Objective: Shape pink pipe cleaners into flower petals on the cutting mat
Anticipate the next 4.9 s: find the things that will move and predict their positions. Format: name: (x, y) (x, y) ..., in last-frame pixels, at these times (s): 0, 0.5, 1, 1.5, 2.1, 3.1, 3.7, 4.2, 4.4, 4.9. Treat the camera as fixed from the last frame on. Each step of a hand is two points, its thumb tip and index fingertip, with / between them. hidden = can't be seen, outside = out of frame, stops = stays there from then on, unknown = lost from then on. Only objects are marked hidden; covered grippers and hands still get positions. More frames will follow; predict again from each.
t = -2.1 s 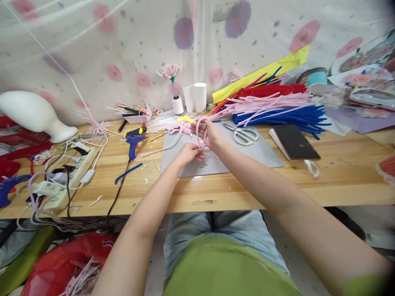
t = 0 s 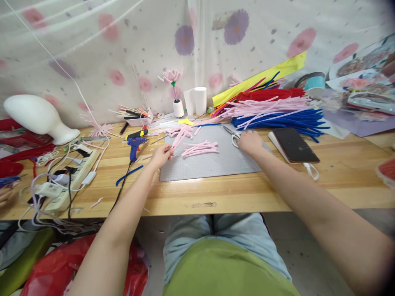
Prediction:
white-handled scissors: (235, 137) (221, 131) (199, 138) (201, 140) (202, 143) (205, 137) (206, 137) (208, 135) (209, 135) (231, 132)
long pink pipe cleaner: (177, 141) (180, 139) (180, 140) (176, 140) (180, 140) (190, 143) (193, 142) (192, 140) (191, 140) (196, 147)
left hand: (175, 151)/(175, 149) (177, 150)/(177, 148) (181, 151)/(180, 149) (175, 150)/(174, 149) (177, 153)/(179, 152) (183, 157)/(186, 155) (184, 155)/(186, 152) (183, 153)/(186, 151) (182, 153)/(184, 151) (185, 151)/(188, 148)
right hand: (237, 140)/(243, 137) (222, 120)/(214, 134) (204, 127)/(189, 144) (206, 129)/(192, 145) (206, 132)/(193, 147) (211, 128)/(195, 140) (213, 126)/(196, 140) (214, 126)/(202, 136) (208, 131)/(205, 137) (228, 137)/(231, 135)

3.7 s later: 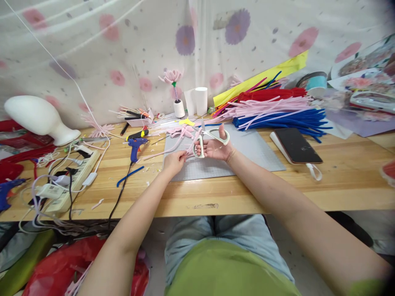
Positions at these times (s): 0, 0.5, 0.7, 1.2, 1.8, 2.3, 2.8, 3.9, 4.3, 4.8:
white-handled scissors: (208, 137) (210, 136) (210, 136) (232, 132) (233, 136) (234, 137) (231, 137) (238, 141) stops
long pink pipe cleaner: (160, 154) (160, 154) (160, 154) (160, 154) (160, 154) (161, 153) (163, 144) (205, 134) stops
bunch of cut pink pipe cleaners: (199, 151) (199, 151) (199, 151) (199, 151) (210, 144) (192, 144) stops
left hand: (185, 156)/(187, 153) (184, 154)/(186, 151) (183, 154)/(185, 151) (186, 152)/(188, 149) (199, 146)/(204, 143) (177, 147)/(176, 145) (186, 139)/(186, 139) (205, 146)/(210, 149) (206, 147)/(211, 151) (208, 153)/(209, 154)
right hand: (214, 127)/(197, 141) (215, 126)/(203, 137) (209, 131)/(206, 138) (229, 137)/(232, 135) (232, 140)/(234, 136) (233, 140)/(237, 134) (230, 138)/(230, 129) (207, 124)/(204, 126) (205, 125)/(202, 127) (204, 125)/(201, 126)

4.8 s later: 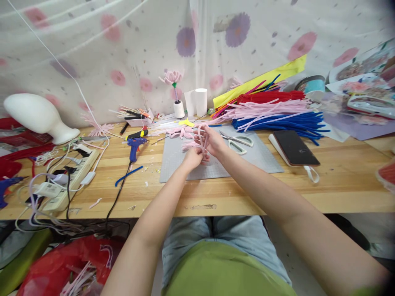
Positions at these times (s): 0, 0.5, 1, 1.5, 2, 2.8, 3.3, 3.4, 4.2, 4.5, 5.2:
white-handled scissors: (236, 142) (236, 142) (236, 142) (236, 142) (232, 141) (207, 143) (205, 140) (206, 139) (231, 128) (234, 138) (235, 135)
long pink pipe cleaner: (203, 136) (203, 142) (204, 147) (187, 144) (184, 145) (181, 141) (191, 144) (191, 144) (195, 144) hidden hidden
bunch of cut pink pipe cleaners: (191, 145) (191, 145) (191, 145) (191, 145) (191, 145) (191, 145) (191, 145) (191, 145) (191, 145) (205, 144) (206, 142)
left hand: (207, 154)/(208, 154) (204, 161)/(205, 160) (202, 162)/(204, 161) (186, 158)/(188, 156) (182, 159)/(181, 157) (178, 154)/(179, 153) (183, 156)/(187, 156) (183, 156)/(187, 156) (178, 153)/(184, 149) (195, 154)/(196, 140) (199, 132)/(197, 131)
right hand: (204, 126)/(200, 127) (205, 130)/(203, 129) (210, 133)/(210, 130) (230, 127)/(228, 131) (233, 147)/(238, 142) (207, 131)/(198, 150) (207, 129)/(194, 145) (208, 128)/(194, 144) (225, 129)/(229, 129) (235, 141)/(236, 137) (236, 140)/(237, 136)

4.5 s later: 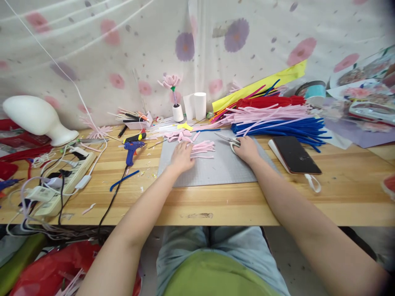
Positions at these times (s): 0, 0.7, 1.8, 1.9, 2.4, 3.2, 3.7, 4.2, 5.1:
bunch of cut pink pipe cleaners: (202, 149) (205, 146) (201, 141) (202, 141) (195, 143) stops
short pink pipe cleaner: hidden hidden hidden hidden (183, 152) (187, 154) (186, 152) (181, 153) (171, 149)
left hand: (193, 159)/(194, 144) (198, 136)/(196, 135) (196, 147)/(199, 144) (194, 149)/(197, 145) (186, 157)/(188, 150) (191, 157)/(191, 151) (185, 153)/(185, 155) (180, 153)/(180, 156) (168, 150)/(169, 152)
right hand: (234, 145)/(236, 141) (234, 145)/(236, 140) (233, 146)/(237, 137) (234, 145)/(236, 141) (234, 143)/(234, 142) (194, 152)/(198, 156) (194, 150)/(198, 154) (191, 152)/(193, 155) (205, 140)/(202, 140)

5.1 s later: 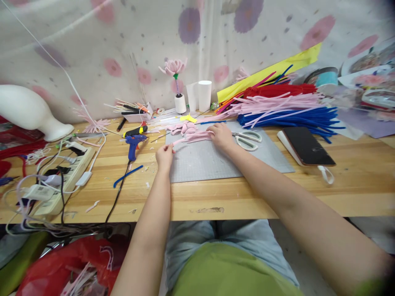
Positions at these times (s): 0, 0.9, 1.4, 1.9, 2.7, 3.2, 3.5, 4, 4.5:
left hand: (171, 143)/(173, 146) (196, 145)/(196, 134) (204, 144)/(208, 148) (209, 150)/(210, 151) (211, 155)/(210, 157) (214, 158)/(213, 158) stops
right hand: (210, 132)/(207, 132) (207, 150)/(208, 150) (210, 144)/(211, 143) (208, 143)/(211, 143) (209, 141)/(210, 144) (207, 139)/(211, 143) (206, 137)/(206, 144) (205, 139)/(204, 141) (205, 139)/(207, 142)

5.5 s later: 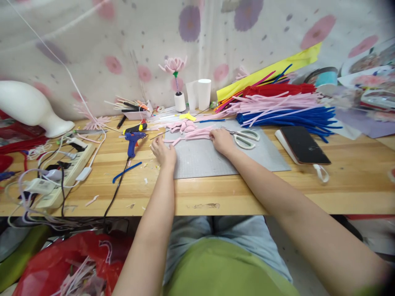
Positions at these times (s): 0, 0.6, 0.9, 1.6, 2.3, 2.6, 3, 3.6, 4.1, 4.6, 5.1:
short pink pipe cleaner: (199, 138) (199, 138) (199, 147) (200, 147) (204, 145) (204, 145) (205, 147) (178, 142) (173, 141) stops
left hand: (171, 145)/(163, 136) (192, 144)/(195, 145) (200, 145)/(201, 144) (205, 152)/(204, 149) (208, 153)/(202, 143) (210, 154)/(206, 145) (210, 154)/(206, 146) (185, 145)/(177, 138) (177, 147)/(174, 138) (190, 145)/(190, 143) (200, 145)/(203, 146)
right hand: (212, 137)/(209, 138) (207, 139)/(203, 139) (199, 145)/(201, 146) (198, 145)/(200, 147) (203, 135)/(204, 142) (204, 138)/(201, 140) (202, 140)/(203, 140) (202, 136)/(200, 136) (211, 142)/(208, 141) (214, 142)/(210, 142) (197, 141)/(202, 140)

